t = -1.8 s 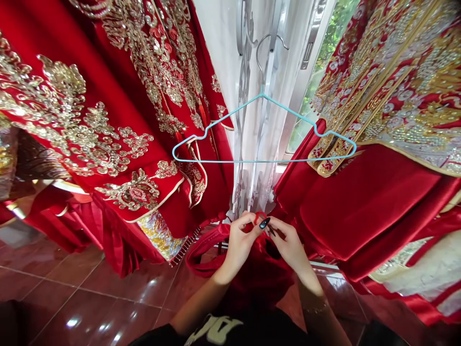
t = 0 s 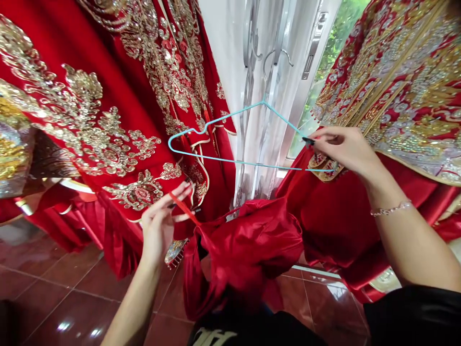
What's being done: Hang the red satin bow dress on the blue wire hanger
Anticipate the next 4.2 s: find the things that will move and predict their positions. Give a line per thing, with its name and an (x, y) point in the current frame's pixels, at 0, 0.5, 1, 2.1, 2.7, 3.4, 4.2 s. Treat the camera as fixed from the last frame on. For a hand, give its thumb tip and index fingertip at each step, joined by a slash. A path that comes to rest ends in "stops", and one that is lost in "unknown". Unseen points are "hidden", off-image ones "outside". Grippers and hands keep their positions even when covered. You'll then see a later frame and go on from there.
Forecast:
red satin bow dress: (243, 252) (237, 239) (246, 238) (245, 241) (247, 241) (251, 237) (255, 227)
left hand: (176, 203)/(184, 189) (172, 127)/(199, 146) (178, 101)/(185, 121) (189, 238)/(175, 243) (174, 218)/(167, 214) (180, 192)/(164, 194) (189, 156)/(171, 145)
right hand: (311, 146)/(305, 145) (317, 136)/(325, 144) (316, 145)/(315, 137) (310, 206)/(313, 203) (322, 213)/(322, 201) unknown

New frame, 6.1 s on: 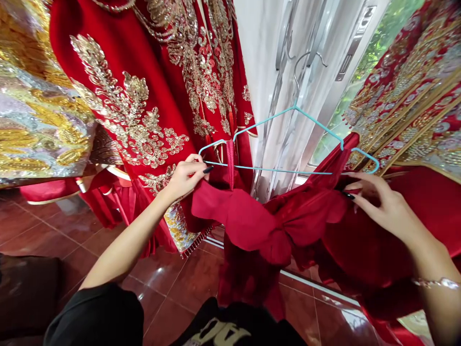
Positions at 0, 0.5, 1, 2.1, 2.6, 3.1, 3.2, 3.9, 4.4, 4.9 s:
red satin bow dress: (261, 231) (265, 230) (278, 227) (262, 223) (263, 224) (266, 226) (265, 226) (271, 221) (268, 212) (263, 214)
left hand: (213, 168)/(208, 182) (234, 109)/(221, 132) (261, 127)/(270, 113) unknown
right hand: (350, 198)/(350, 178) (373, 176)/(402, 164) (396, 165)/(426, 156) (329, 168)/(351, 137) (344, 156)/(348, 150) (358, 164)/(351, 160) (351, 166)/(349, 158) (380, 142)/(376, 147) (378, 153)/(375, 157) (366, 157)/(361, 158)

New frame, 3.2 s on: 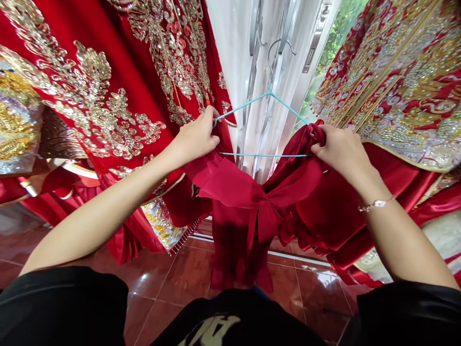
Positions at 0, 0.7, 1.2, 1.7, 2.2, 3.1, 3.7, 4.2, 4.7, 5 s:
red satin bow dress: (251, 207) (255, 202) (252, 194) (248, 196) (251, 203) (263, 251) (261, 251) (255, 241) (254, 245) (260, 241)
left hand: (213, 139)/(218, 117) (201, 123)/(203, 107) (193, 120)/(206, 124) (196, 113)/(207, 115) (170, 138)/(182, 137) (199, 217)/(203, 222) (214, 230)/(218, 232) (244, 217)/(250, 218) (248, 235)/(245, 226) (243, 223)/(237, 235)
right hand: (317, 146)/(316, 139) (337, 124)/(335, 129) (336, 134)/(334, 138) (328, 138)/(324, 139) (337, 154)/(337, 151) (319, 213)/(330, 211) (303, 209)/(313, 202) (288, 213)/(295, 195) (289, 215)/(302, 201) (306, 215)/(318, 202)

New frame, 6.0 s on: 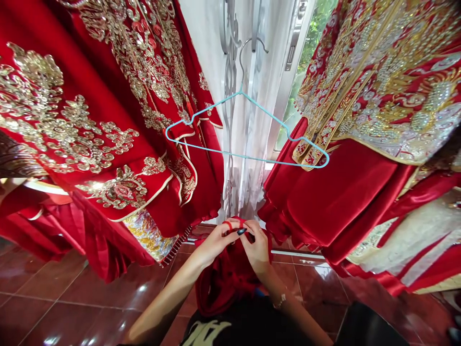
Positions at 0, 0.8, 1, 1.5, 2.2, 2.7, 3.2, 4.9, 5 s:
red satin bow dress: (230, 274) (240, 265) (249, 258) (251, 241) (239, 232) (233, 226) (235, 228) (242, 223) (242, 223)
left hand: (247, 233)/(250, 233) (203, 249)/(219, 243) (182, 247)/(194, 245) (190, 236)/(201, 224) (177, 181)/(179, 178) (193, 146)/(197, 145) (165, 127)/(156, 133) (175, 193)/(168, 186) (174, 191)/(165, 184)
right hand: (242, 230)/(240, 230) (293, 222)/(279, 217) (323, 215)/(320, 188) (303, 150)/(299, 150) (313, 128)/(313, 132) (310, 132)/(310, 133) (314, 165)/(327, 141) (329, 147)/(413, 97) (327, 144)/(406, 89)

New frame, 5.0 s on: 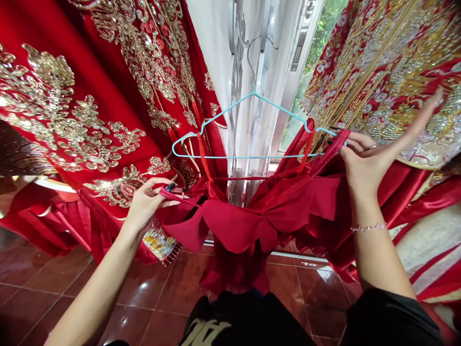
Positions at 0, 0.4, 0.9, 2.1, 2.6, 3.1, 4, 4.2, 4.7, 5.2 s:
red satin bow dress: (249, 226) (251, 227) (235, 217) (235, 219) (241, 214) (243, 212) (240, 219) (242, 218) (235, 217) (242, 214)
left hand: (179, 191)/(171, 184) (176, 193)/(162, 196) (168, 139)/(151, 127) (181, 169)/(187, 170) (182, 121)/(168, 136) unknown
right hand: (336, 146)/(423, 90) (314, 145)/(341, 83) (306, 140)/(304, 146) (319, 167)/(315, 162) (334, 139)/(347, 133) (293, 122)/(295, 101) (277, 152)/(274, 118) (229, 139)/(223, 137) unknown

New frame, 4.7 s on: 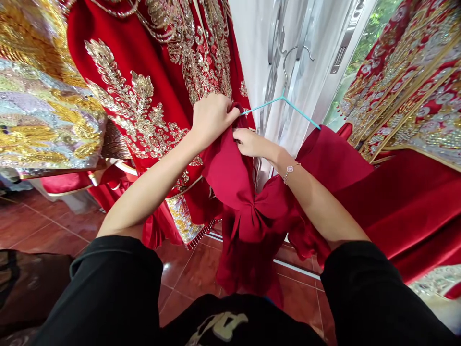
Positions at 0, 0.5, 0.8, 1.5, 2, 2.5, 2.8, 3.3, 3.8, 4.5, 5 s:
left hand: (233, 112)/(233, 118) (221, 124)/(220, 131) (206, 154)/(206, 158) (211, 148)/(202, 135) (209, 150)/(201, 139) (200, 156)/(199, 167) (191, 146)/(187, 157) (196, 178)/(189, 181) (238, 126)/(236, 132) (227, 122)/(222, 131) (240, 132)/(229, 141)

